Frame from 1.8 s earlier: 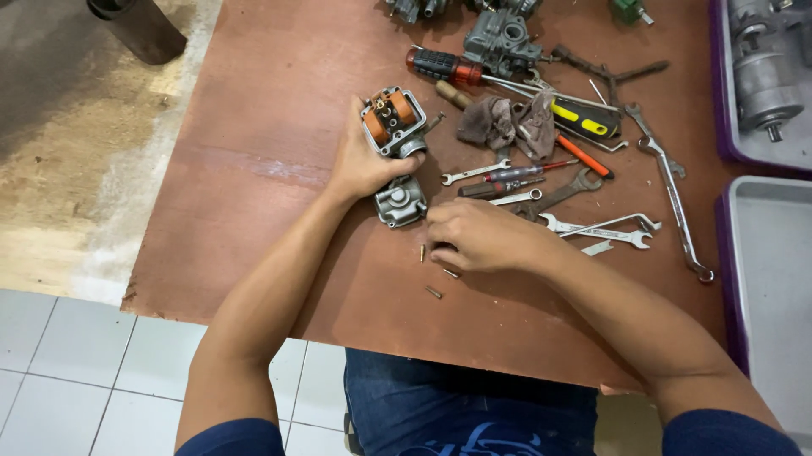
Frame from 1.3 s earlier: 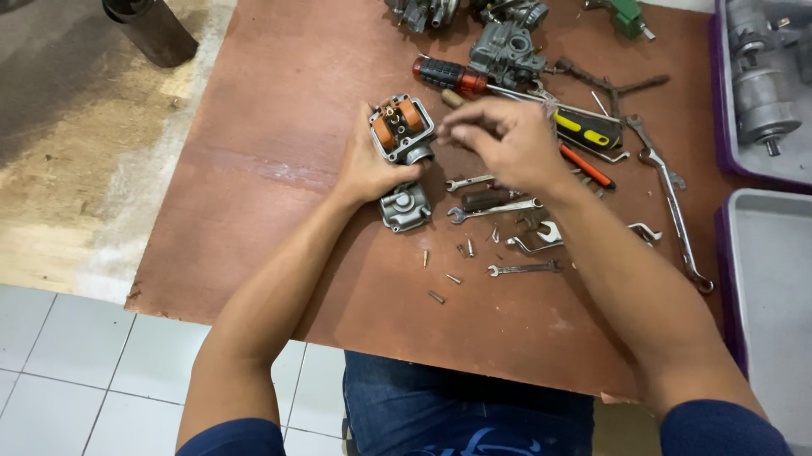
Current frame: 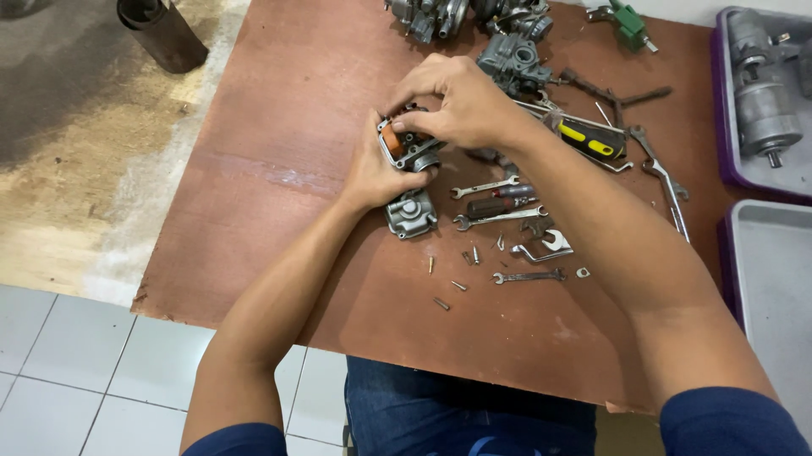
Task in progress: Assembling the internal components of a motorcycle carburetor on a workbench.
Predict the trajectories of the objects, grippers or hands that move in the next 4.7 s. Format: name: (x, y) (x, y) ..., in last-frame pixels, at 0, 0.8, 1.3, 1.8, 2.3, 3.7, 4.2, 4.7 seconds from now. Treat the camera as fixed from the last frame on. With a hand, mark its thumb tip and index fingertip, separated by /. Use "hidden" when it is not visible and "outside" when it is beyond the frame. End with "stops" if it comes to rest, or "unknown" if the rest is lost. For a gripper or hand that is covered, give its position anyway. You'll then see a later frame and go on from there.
small brass jet: (430, 265) (430, 265) (430, 265) (430, 265) (430, 265) (430, 265) (430, 265) (438, 195)
right hand: (403, 126)/(396, 116) (406, 127)/(399, 122) (398, 129)/(395, 122) (399, 125)/(404, 125) (397, 127)/(404, 127) (443, 120)/(439, 100) (445, 258)/(430, 248) (454, 198)/(451, 197)

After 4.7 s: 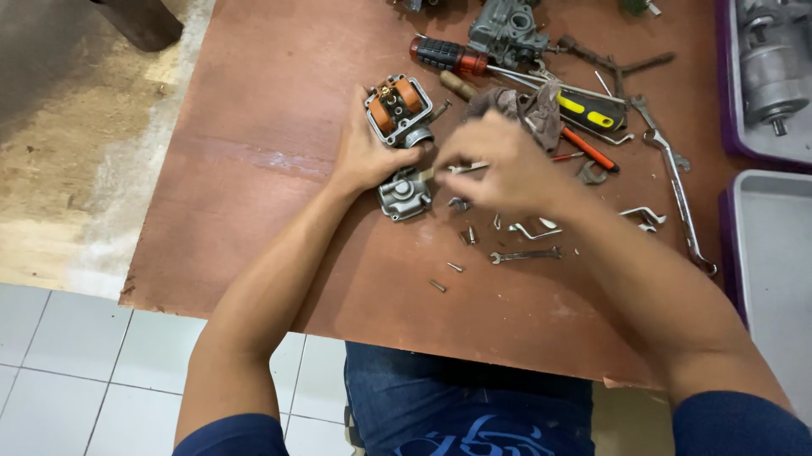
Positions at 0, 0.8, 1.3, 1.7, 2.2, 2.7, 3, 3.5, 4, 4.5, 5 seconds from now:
small clear-handled screwdriver with red shaft: (512, 166) (512, 166) (512, 166) (512, 166) (512, 166) (514, 170) (511, 107) (388, 36) (362, 39) (321, 41) (308, 35)
small brass jet: (428, 174) hidden hidden (392, 92) (390, 90) (391, 89) (390, 91) (391, 94) (389, 93) hidden hidden
right hand: (444, 176)/(441, 175) (414, 104)/(407, 99) (417, 108)/(403, 104) (424, 90)/(411, 87) (511, 137)/(511, 134) (531, 175)/(524, 163) (529, 131)/(520, 108) (447, 39)/outside (424, 39)/(413, 16) (373, 43)/(360, 13) (366, 45)/(322, 7)

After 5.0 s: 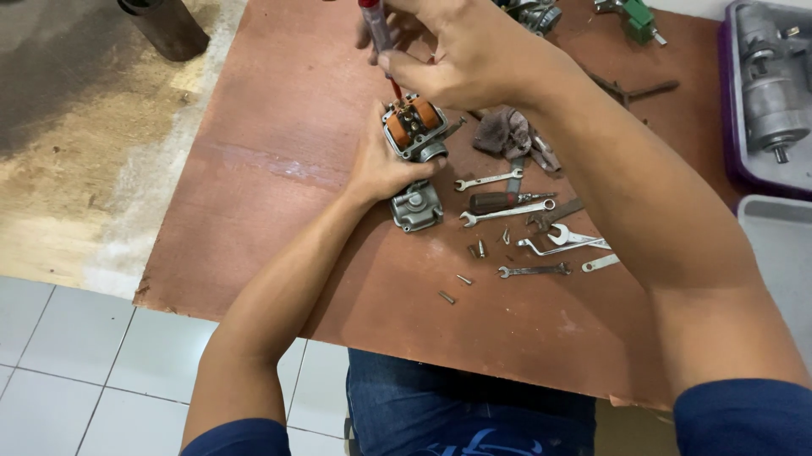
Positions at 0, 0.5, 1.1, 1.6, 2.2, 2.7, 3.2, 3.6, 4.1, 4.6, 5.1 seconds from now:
small clear-handled screwdriver with red shaft: (382, 44) (377, 56) (411, 63) (408, 54) (403, 54) (398, 60) (398, 64) (386, 64) (436, 56) (481, 48) (483, 139)
right hand: (399, 58)/(362, 22) (374, 60)/(339, 37) (412, 82)/(379, 17) (386, 69)/(384, 4) (378, 79)/(376, 5) (396, 79)/(370, 17) (375, 80)/(361, 39) (369, 76)/(359, 50) (355, 80)/(346, 61) (469, 61)/(462, 24) (482, 137)/(477, 115)

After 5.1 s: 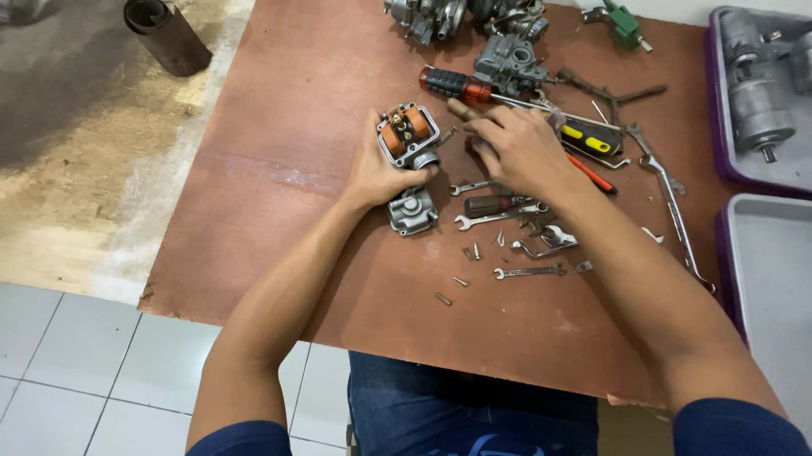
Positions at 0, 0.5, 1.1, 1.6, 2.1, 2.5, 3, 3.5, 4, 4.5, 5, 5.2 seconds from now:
carburetor body with orange floats: (409, 136) (408, 138) (410, 137) (411, 138) (434, 126) (425, 127) (439, 128) (430, 122) (419, 114) (423, 112) (436, 116) (438, 121)
left hand: (433, 171)/(395, 122) (436, 176)/(399, 125) (436, 176)/(400, 126) (445, 181)/(407, 120) (432, 171)/(411, 120) (429, 161)/(412, 134) (425, 172)/(409, 144) (423, 166)/(396, 152) (426, 161)/(386, 149) (423, 166)/(379, 157) (432, 188)/(393, 161) (423, 164)/(394, 160)
right hand: (476, 145)/(470, 124) (434, 171)/(419, 124) (435, 169)/(423, 121) (434, 147)/(430, 108) (464, 128)/(449, 93) (455, 120)/(444, 98) (463, 106)/(454, 97) (470, 105)/(451, 95) (462, 98)/(445, 86) (465, 90)/(447, 76) (431, 154)/(454, 61) (441, 161)/(451, 64)

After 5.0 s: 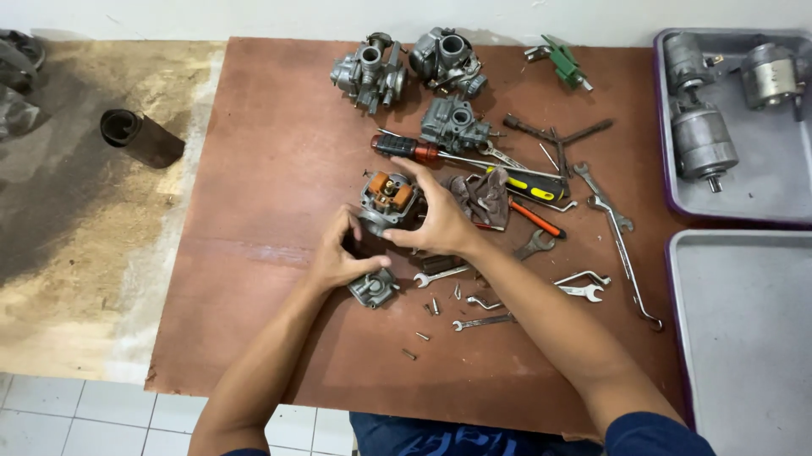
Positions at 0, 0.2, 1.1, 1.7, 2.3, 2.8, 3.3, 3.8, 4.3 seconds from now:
carburetor body with orange floats: (387, 201) (390, 206) (378, 215) (379, 216) (375, 215) (377, 216) (372, 214) (369, 210) (370, 206)
left hand: (394, 262)/(357, 240) (382, 243)/(357, 241) (391, 252)/(355, 195) (392, 251)/(356, 197) (393, 254)/(350, 207) (395, 254)/(353, 207) (388, 248)/(352, 205) (391, 246)/(349, 205) (387, 242)/(344, 202)
right hand: (385, 240)/(393, 156) (395, 243)/(392, 160) (394, 250)/(389, 197) (392, 249)/(386, 195) (395, 242)/(384, 196) (406, 217)/(398, 173) (434, 222)/(430, 211) (435, 234)/(431, 218) (436, 240)/(433, 223)

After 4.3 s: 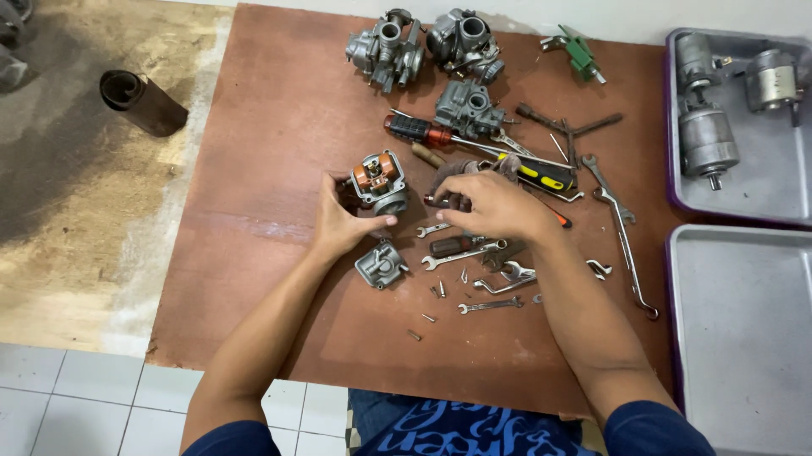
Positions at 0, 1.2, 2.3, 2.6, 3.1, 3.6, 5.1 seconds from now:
carburetor body with orange floats: (377, 182) (374, 167) (380, 170) (387, 175) (392, 179) stops
small clear-handled screwdriver with red shaft: (439, 201) (496, 211) (496, 211) (496, 211) (496, 211) (496, 211) hidden
left hand: (393, 220)/(351, 176) (389, 195)/(352, 170) (357, 169)/(358, 163) (358, 170)/(363, 173) (366, 175)/(368, 172) (365, 176)/(367, 172) (343, 179)/(365, 175)
right hand: (446, 219)/(443, 202) (418, 206)/(410, 181) (386, 205)/(401, 162) (390, 207)/(405, 169) (395, 187)/(409, 183) (404, 184)/(418, 188) (428, 187)/(402, 165)

